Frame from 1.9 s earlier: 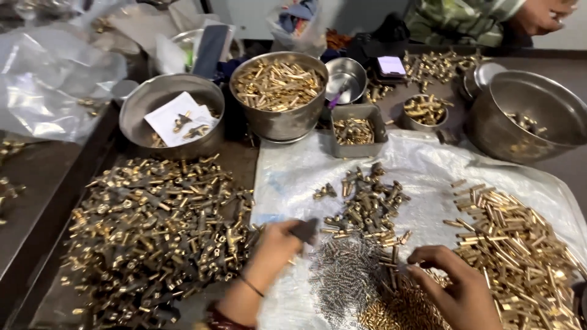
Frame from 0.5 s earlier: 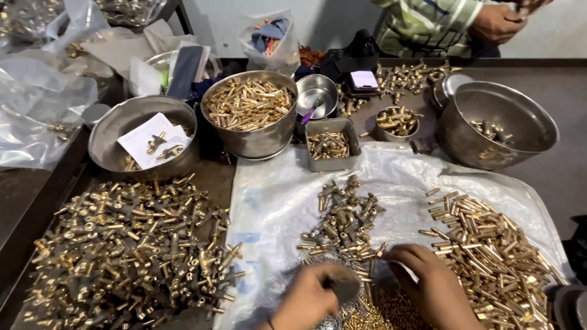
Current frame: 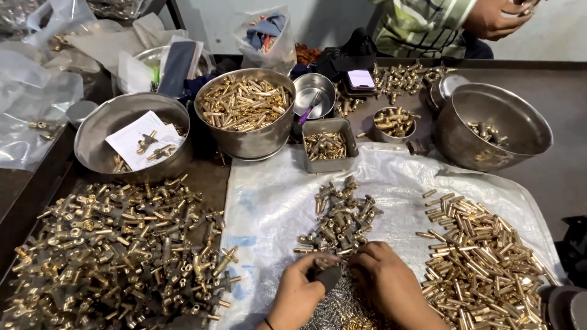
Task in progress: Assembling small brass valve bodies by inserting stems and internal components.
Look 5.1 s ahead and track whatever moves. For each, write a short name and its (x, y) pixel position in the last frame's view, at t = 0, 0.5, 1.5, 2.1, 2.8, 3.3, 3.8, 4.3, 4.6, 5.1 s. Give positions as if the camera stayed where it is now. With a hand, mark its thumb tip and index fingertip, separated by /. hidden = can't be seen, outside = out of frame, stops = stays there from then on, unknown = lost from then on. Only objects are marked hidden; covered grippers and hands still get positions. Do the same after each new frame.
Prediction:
brass valve body: (325, 263) (332, 272) (328, 267) (329, 268) (330, 266) (336, 281) (339, 281) (337, 278) (341, 282) (346, 314)
brass valve stem: hidden hidden hidden hidden hidden hidden hidden (370, 265) (349, 270) hidden
left hand: (330, 279)/(337, 261) (330, 290)/(339, 254) (336, 277)/(342, 257) (338, 279)/(340, 260) (341, 279)/(340, 264) (336, 290)/(337, 265) (348, 292)/(352, 276) (350, 288)/(352, 273) (352, 296)/(351, 277) (356, 300)/(360, 309)
right hand: (355, 275)/(351, 259) (359, 277)/(361, 264) (360, 265)/(354, 246) (365, 260)/(360, 244) (355, 276)/(349, 263) (356, 282)/(350, 273) (401, 248)/(396, 235) (380, 259)/(376, 246) (360, 272)/(357, 265) (359, 303)/(354, 284)

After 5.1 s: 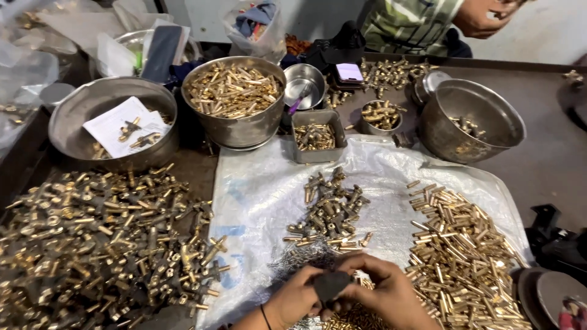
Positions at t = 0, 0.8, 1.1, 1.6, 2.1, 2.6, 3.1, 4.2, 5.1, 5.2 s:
brass valve body: (332, 301) (320, 274) (316, 269) (319, 273) (356, 229) (367, 203) (359, 198) stops
brass valve body: hidden hidden hidden hidden hidden hidden (313, 236) (316, 264) stops
left hand: (341, 287)/(344, 296) (321, 257)/(329, 277) (314, 248)/(327, 275) (310, 250)/(322, 270) (318, 255)/(328, 267) (307, 253)/(322, 250) (322, 260)/(312, 229) (322, 278)/(330, 263) (329, 275)/(332, 273) (330, 279)/(332, 275)
right hand: (344, 290)/(340, 272) (387, 285)/(382, 269) (382, 276)/(379, 262) (330, 277)/(331, 266) (349, 231)/(350, 219) (363, 214)/(367, 198) (336, 237)/(336, 217) (340, 266)/(336, 258) (342, 270)/(337, 266) (343, 270)/(339, 268)

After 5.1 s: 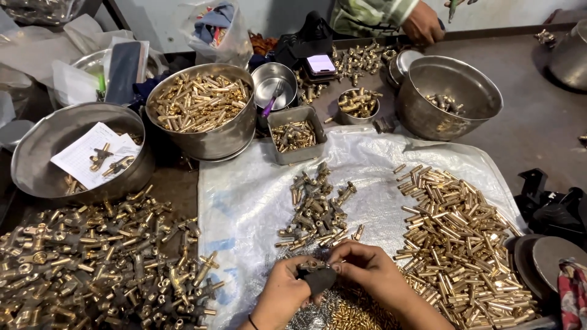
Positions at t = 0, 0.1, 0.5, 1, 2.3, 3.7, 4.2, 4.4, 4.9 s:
brass valve body: (314, 266) (314, 268) (316, 266) (313, 262) (317, 268) (328, 293) (328, 307) (323, 294) (317, 285)
brass valve body: hidden hidden hidden hidden hidden hidden (315, 319) (310, 303) (307, 297)
brass valve stem: hidden hidden hidden hidden (381, 244) (334, 287) hidden hidden hidden
left hand: (325, 276)/(328, 273) (327, 279)/(328, 275) (320, 284)/(327, 269) (316, 280)/(324, 262) (333, 278)/(337, 266) (344, 312)/(348, 305) (340, 295)/(341, 308) (328, 277)/(333, 291) (315, 265)/(324, 284)
right hand: (337, 269)/(332, 266) (338, 269)/(334, 267) (337, 265)/(337, 264) (345, 258)/(342, 252) (383, 253)/(379, 238) (343, 293)/(333, 284) (337, 296)/(329, 280) (360, 264)/(356, 251) (389, 268)/(383, 253)

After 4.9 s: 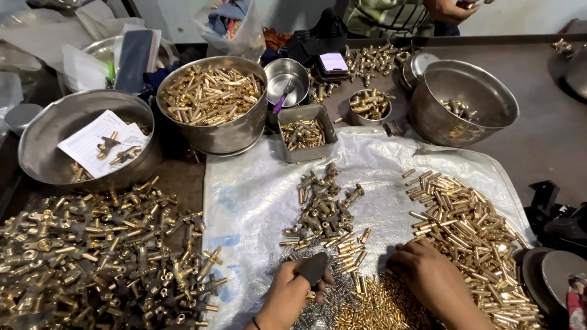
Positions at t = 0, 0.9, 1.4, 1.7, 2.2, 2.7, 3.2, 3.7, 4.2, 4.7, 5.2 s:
brass valve body: (321, 284) (318, 276) (324, 278) (326, 279) (318, 273) (324, 283) (355, 235) (353, 197) hidden hidden hidden
brass valve body: (310, 295) (312, 298) (315, 297) (317, 297) (312, 295) (316, 299) (312, 299) (306, 286) (310, 255) (329, 279) (329, 277)
left hand: (320, 264)/(328, 284) (312, 250)/(327, 272) (323, 257)/(335, 276) (323, 258)/(335, 272) (310, 250)/(324, 268) (320, 265)/(330, 274) (320, 261)/(331, 275) (311, 262)/(320, 252) (322, 265)/(320, 249) (338, 290)/(331, 275) (335, 293)/(339, 276)
right hand: (393, 270)/(387, 255) (332, 287)/(332, 275) (334, 289)/(336, 274) (337, 286)/(339, 272) (332, 281)/(332, 269) (333, 289)/(336, 277) (353, 240)/(352, 231) (360, 204)/(361, 191) (360, 279)/(349, 259) (357, 279)/(352, 260) (363, 261)/(357, 253)

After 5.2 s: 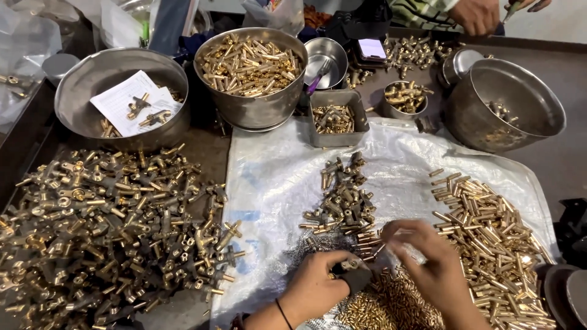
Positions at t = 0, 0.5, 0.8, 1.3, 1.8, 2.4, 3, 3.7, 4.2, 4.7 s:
brass valve body: (349, 265) (344, 257) (349, 263) (358, 288) (346, 270) (333, 264) (341, 264) (343, 258) (361, 218) hidden
brass valve body: hidden hidden hidden hidden (329, 285) (321, 285) (322, 287) (330, 283) (329, 256) (323, 274)
brass valve stem: (380, 248) (381, 249) (360, 255) hidden hidden hidden hidden hidden hidden hidden
left hand: (354, 281)/(360, 266) (355, 264)/(360, 255) (356, 275)/(357, 259) (362, 280)/(367, 285) (347, 256)/(356, 263) (328, 239)/(340, 252) (333, 247)/(340, 259) (335, 243)/(348, 260) (359, 265)/(350, 242) (338, 240)/(340, 221)
right hand: (387, 253)/(382, 245) (390, 242)/(390, 229) (370, 256)/(365, 246) (366, 280)/(366, 265) (392, 240)/(387, 228) (346, 269)/(346, 256) (349, 271)/(349, 259) (361, 239)/(361, 227) (377, 215)/(375, 204) (407, 278)/(401, 262)

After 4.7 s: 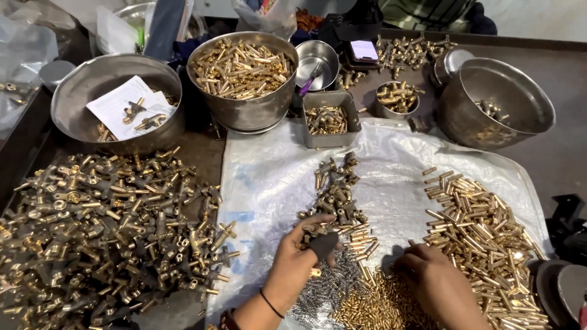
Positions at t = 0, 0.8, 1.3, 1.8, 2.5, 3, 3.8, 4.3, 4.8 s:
brass valve body: (316, 271) (303, 231) (339, 255) (335, 246) (353, 268) (343, 256) (350, 262) (345, 274) (337, 269)
left hand: (330, 238)/(332, 219) (309, 253)/(314, 226) (354, 266)/(361, 257) (347, 258)/(352, 246) (360, 282)/(358, 267) (356, 269)/(364, 258) (351, 279)/(353, 260) (349, 252)/(360, 268) (345, 247)/(351, 269)
right hand: (401, 276)/(395, 260) (392, 263)/(396, 254) (398, 256)/(399, 242) (395, 272)/(394, 256) (364, 268)/(365, 260) (429, 214)/(432, 202) (367, 247)/(364, 239) (359, 268)/(365, 241) (386, 239)/(378, 222)

